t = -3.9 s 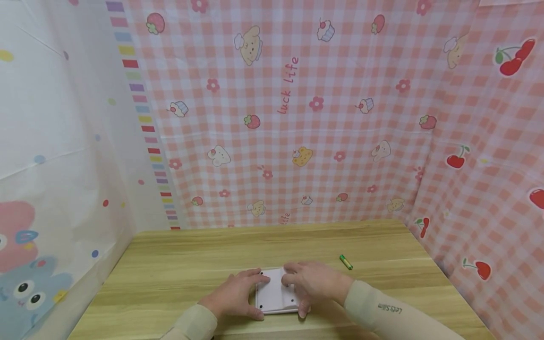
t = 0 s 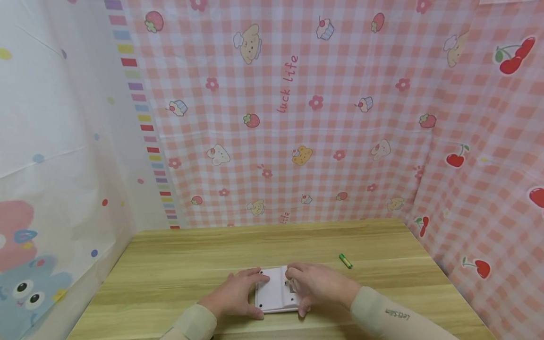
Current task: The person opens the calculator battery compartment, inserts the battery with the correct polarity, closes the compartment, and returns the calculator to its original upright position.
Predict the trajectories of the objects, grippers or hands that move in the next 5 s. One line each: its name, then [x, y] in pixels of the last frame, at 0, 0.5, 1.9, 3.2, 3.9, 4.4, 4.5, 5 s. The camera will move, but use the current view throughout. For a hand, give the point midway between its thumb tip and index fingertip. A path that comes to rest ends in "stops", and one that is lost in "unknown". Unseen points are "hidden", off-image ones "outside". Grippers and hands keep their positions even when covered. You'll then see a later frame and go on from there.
small white battery cover: [292, 284] [293, 285] [293, 284] [293, 282] [300, 258] [305, 253] [306, 253] [314, 251]
right hand: [290, 291] [290, 290] [291, 279] [292, 280] [297, 254] [301, 251] [301, 251] [308, 248]

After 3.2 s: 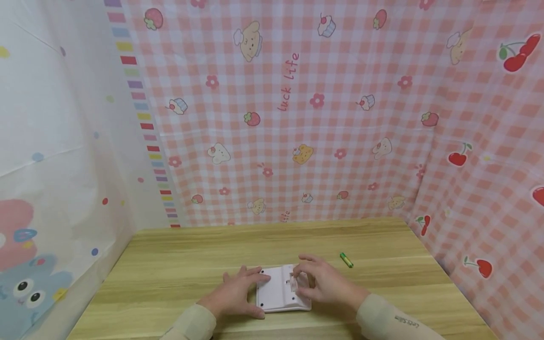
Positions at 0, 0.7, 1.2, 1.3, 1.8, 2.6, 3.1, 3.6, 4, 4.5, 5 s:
small white battery cover: [294, 281] [301, 257] [306, 252] [307, 252] [315, 250] [342, 243] hidden hidden hidden hidden hidden
right hand: [293, 279] [298, 253] [302, 250] [302, 250] [309, 247] [336, 239] [357, 246] [368, 255] [374, 257] stops

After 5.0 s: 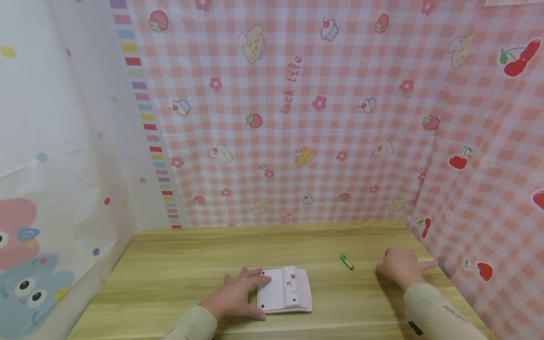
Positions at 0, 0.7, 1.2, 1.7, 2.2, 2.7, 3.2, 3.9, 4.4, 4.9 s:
right hand: [378, 259] [377, 260] [378, 259] [374, 254] [374, 251] [374, 248] [368, 245] [352, 247] [342, 253] [343, 256]

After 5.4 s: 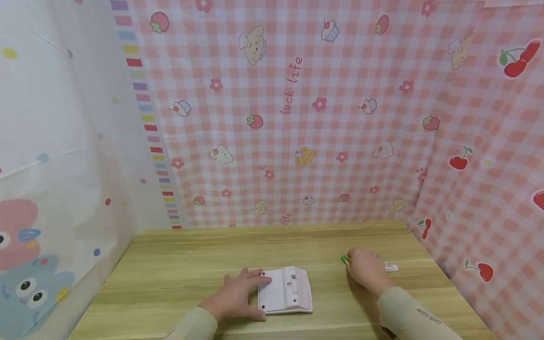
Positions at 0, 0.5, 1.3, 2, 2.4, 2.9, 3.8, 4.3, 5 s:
green and yellow battery: [348, 263] [348, 262] [350, 262] [350, 262] [352, 258] [355, 255] [359, 235] [354, 227] [350, 225]
right hand: [344, 258] [345, 260] [351, 263] [352, 262] [354, 260] [350, 257] [356, 234] [352, 227] [347, 220]

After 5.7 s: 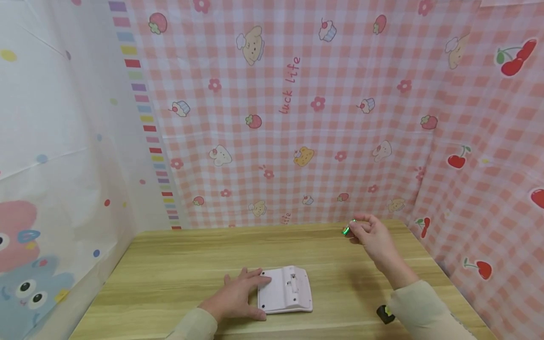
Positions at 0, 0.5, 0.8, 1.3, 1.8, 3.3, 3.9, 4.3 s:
green and yellow battery: [348, 229] [348, 230] [342, 233] [329, 238] [315, 242] [295, 271] [293, 279] [293, 280]
right hand: [347, 218] [345, 220] [340, 222] [326, 226] [311, 230] [290, 261] [288, 266] [288, 268]

